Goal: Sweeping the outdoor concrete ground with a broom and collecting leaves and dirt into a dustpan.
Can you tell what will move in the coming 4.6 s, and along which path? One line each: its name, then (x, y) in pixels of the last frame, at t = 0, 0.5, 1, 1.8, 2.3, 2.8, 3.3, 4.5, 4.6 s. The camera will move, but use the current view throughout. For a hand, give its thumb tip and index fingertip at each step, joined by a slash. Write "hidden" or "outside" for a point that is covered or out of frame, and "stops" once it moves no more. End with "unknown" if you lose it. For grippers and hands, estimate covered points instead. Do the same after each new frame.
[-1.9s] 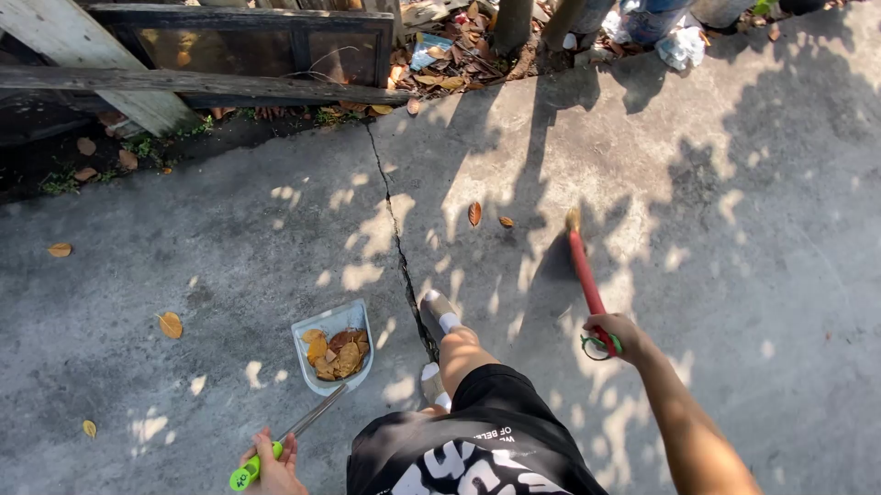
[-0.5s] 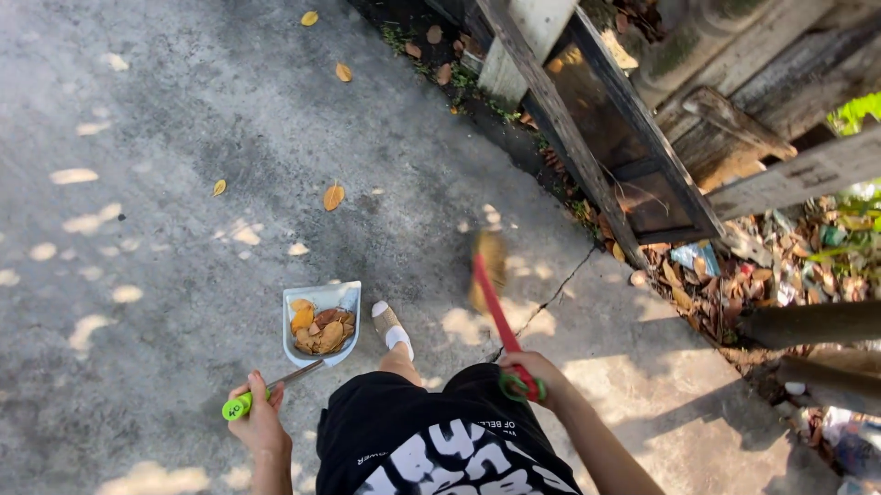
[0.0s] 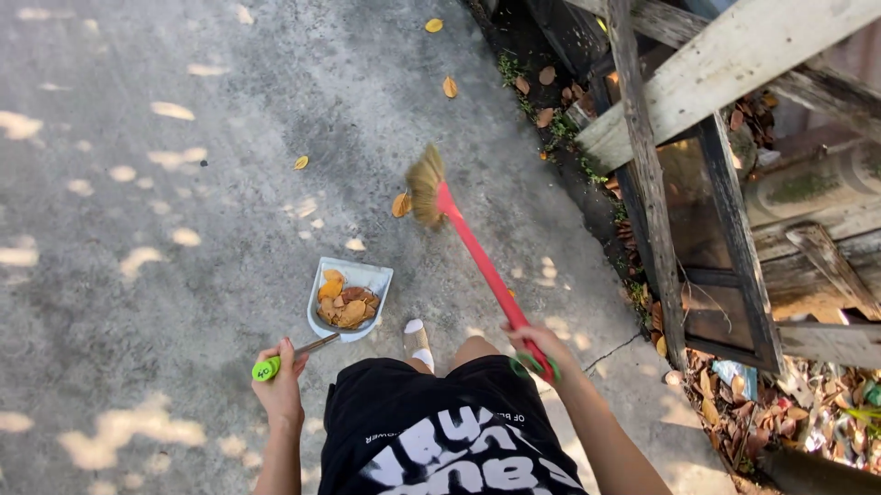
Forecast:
red-handled straw broom: (476, 256) (577, 361) (510, 302) (593, 376) (562, 365) (602, 388) (554, 364) (449, 219) (433, 210)
long-handled pale blue dustpan: (348, 300) (349, 267) (371, 267) (451, 256) (485, 265) (489, 264) (488, 262) (321, 195) (315, 192)
pile of dry leaves: (346, 302) (345, 269) (367, 269) (445, 254) (479, 259) (482, 257) (483, 255) (313, 201) (307, 196)
small orange leaf: (512, 293) (512, 293) (512, 293) (512, 293) (518, 267) (523, 255) hidden hidden hidden
left hand: (284, 341)/(289, 349) (313, 302)/(314, 308) (331, 283)/(326, 288) (438, 296)/(430, 294) (484, 282)/(475, 281) (487, 286)/(477, 285) (495, 281)/(485, 280) (298, 215)/(293, 220) (288, 205)/(284, 209)
right hand: (513, 333)/(503, 328) (579, 418)/(590, 431) (543, 386)/(536, 384) (610, 459)/(610, 468) (586, 452)/(588, 448) outside (619, 481)/(607, 467) (477, 269)/(474, 270) (469, 263)/(465, 264)

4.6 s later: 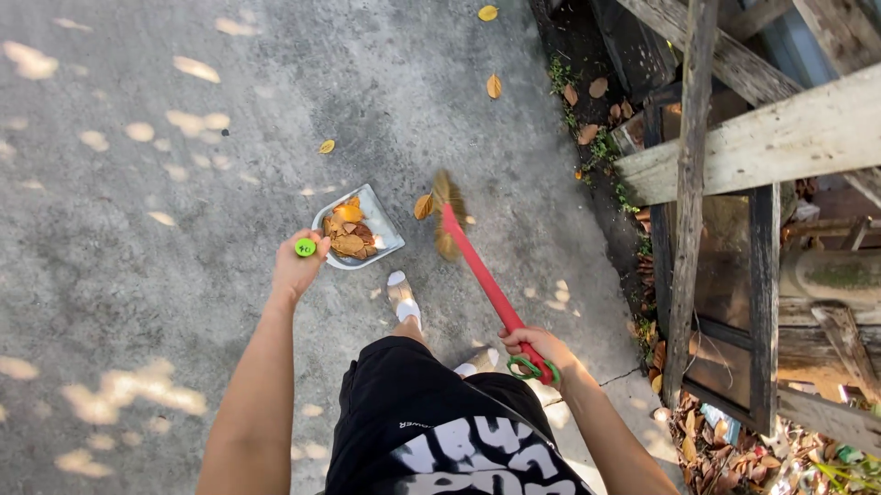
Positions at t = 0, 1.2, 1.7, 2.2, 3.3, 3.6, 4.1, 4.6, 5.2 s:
red-handled straw broom: (480, 272) (480, 255) (392, 226) (363, 141) (498, 94) (566, 75) (568, 37) (617, 55) (632, 22)
long-handled pale blue dustpan: (357, 228) (324, 201) (306, 213) (260, 216) (292, 180) (332, 127) outside outside outside
pile of dry leaves: (348, 232) (316, 202) (301, 215) (254, 223) (289, 184) (329, 131) outside outside outside
large orange leaf: (423, 206) (423, 206) (279, 145) (277, 161) hidden hidden hidden hidden hidden
left hand: (328, 240)/(323, 243) (308, 208)/(302, 213) (265, 237)/(265, 245) (250, 248)/(252, 259) (262, 212)/(265, 219) (280, 150)/(283, 159) (356, 8)/(353, 23) outside outside
right hand: (511, 339)/(506, 336) (540, 342)/(531, 333) (461, 291)/(456, 288) (424, 193)/(430, 189) (548, 146)/(537, 155) (562, 119)/(573, 124) (592, 112)/(585, 116) (625, 100)/(628, 103) (637, 69)/(633, 70)

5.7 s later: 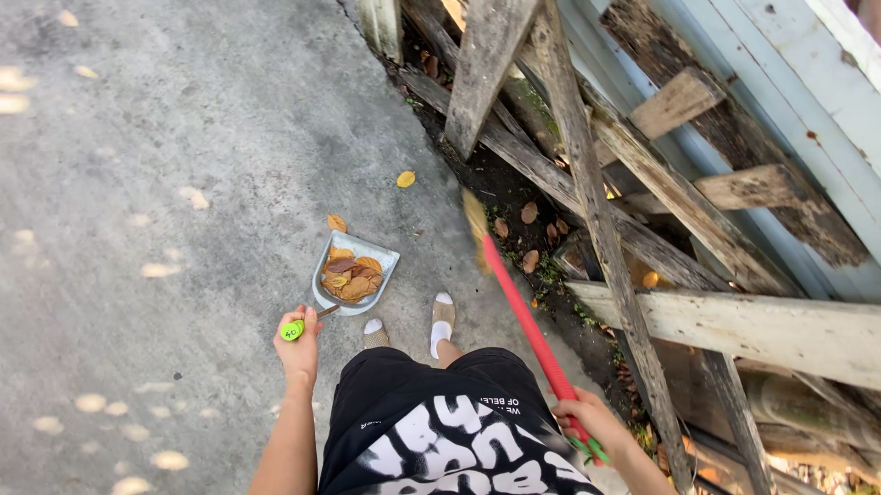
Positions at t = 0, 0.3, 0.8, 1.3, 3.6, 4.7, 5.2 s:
red-handled straw broom: (524, 319) (462, 296) (451, 233) (356, 277) hidden outside outside
long-handled pale blue dustpan: (354, 274) (332, 282) (286, 286) (266, 289) hidden outside outside
pile of dry leaves: (351, 276) (329, 287) (282, 290) (264, 291) hidden outside outside
left hand: (311, 310)/(312, 318) (294, 317)/(294, 323) (252, 313)/(253, 321) (226, 304)/(225, 313) unknown
right hand: (559, 410)/(555, 400) (499, 344)/(490, 341) (503, 298)/(499, 288) (428, 314)/(424, 307) unknown

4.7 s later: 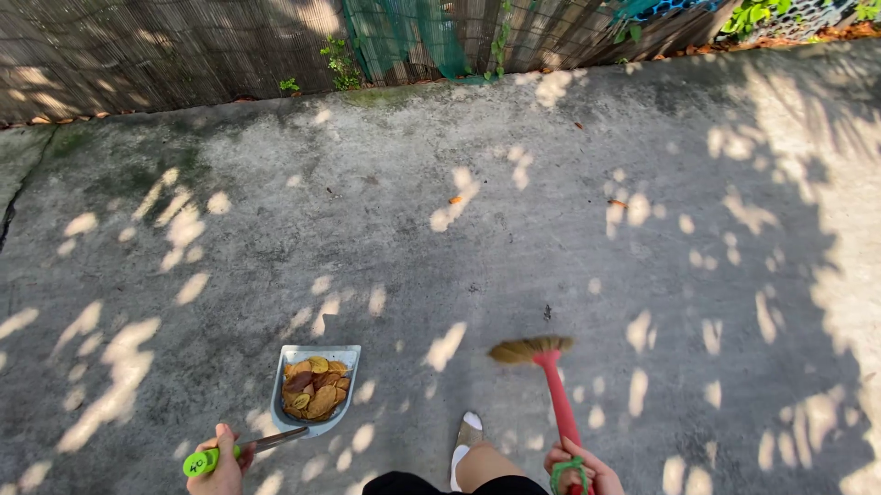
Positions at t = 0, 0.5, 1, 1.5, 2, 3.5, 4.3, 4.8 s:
red-handled straw broom: (557, 399) (468, 206) (512, 145) (610, 105) (703, 125) (628, 23) outside (592, 5)
long-handled pale blue dustpan: (315, 388) (358, 296) (388, 230) (477, 87) (564, 35) (544, 4) (541, 6) (536, 6)
pile of dry leaves: (314, 389) (357, 297) (387, 232) (476, 87) (563, 35) (542, 4) (540, 7) (536, 8)
right hand: (570, 440)/(566, 448) (491, 245)/(492, 252) (542, 167)/(541, 174) (629, 130)/(631, 138) (711, 148)/(705, 157) (640, 36)/(644, 37) (655, 5)/(653, 13) (641, 1)/(635, 12)

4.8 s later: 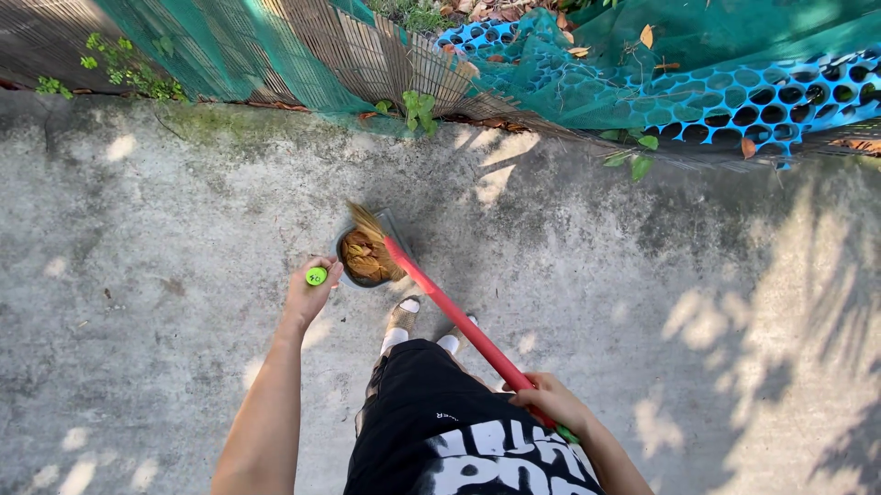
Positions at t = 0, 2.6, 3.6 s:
red-handled straw broom: (456, 316) (650, 314) hidden
long-handled pale blue dustpan: (370, 250) outside outside
pile of dry leaves: (368, 256) outside outside
left hand: (340, 266)/(337, 274) outside outside
right hand: (515, 401)/(505, 394) (663, 358)/(648, 352) unknown

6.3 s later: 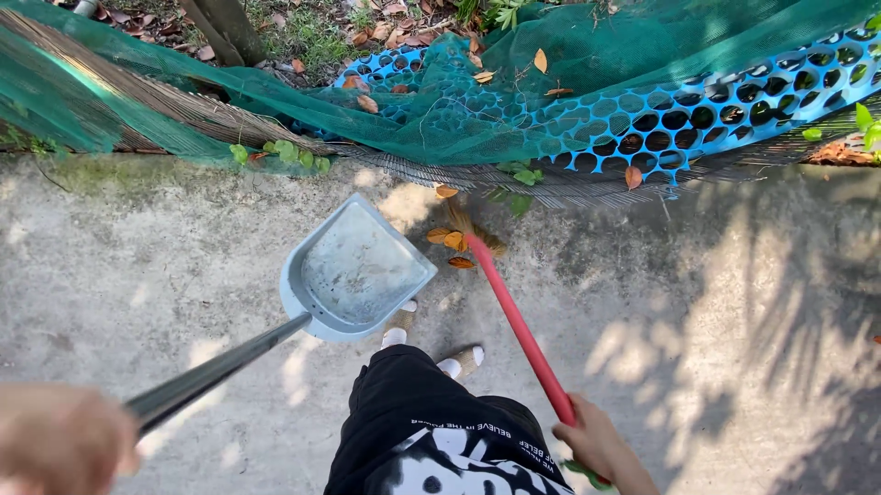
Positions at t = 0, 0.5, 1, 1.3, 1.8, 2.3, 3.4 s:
red-handled straw broom: (518, 325) (529, 351) (540, 376) (532, 332) (486, 306) (463, 270) (442, 338)
long-handled pale blue dustpan: hidden (340, 290) (370, 246) (367, 249) (365, 256) (361, 258) (361, 251)

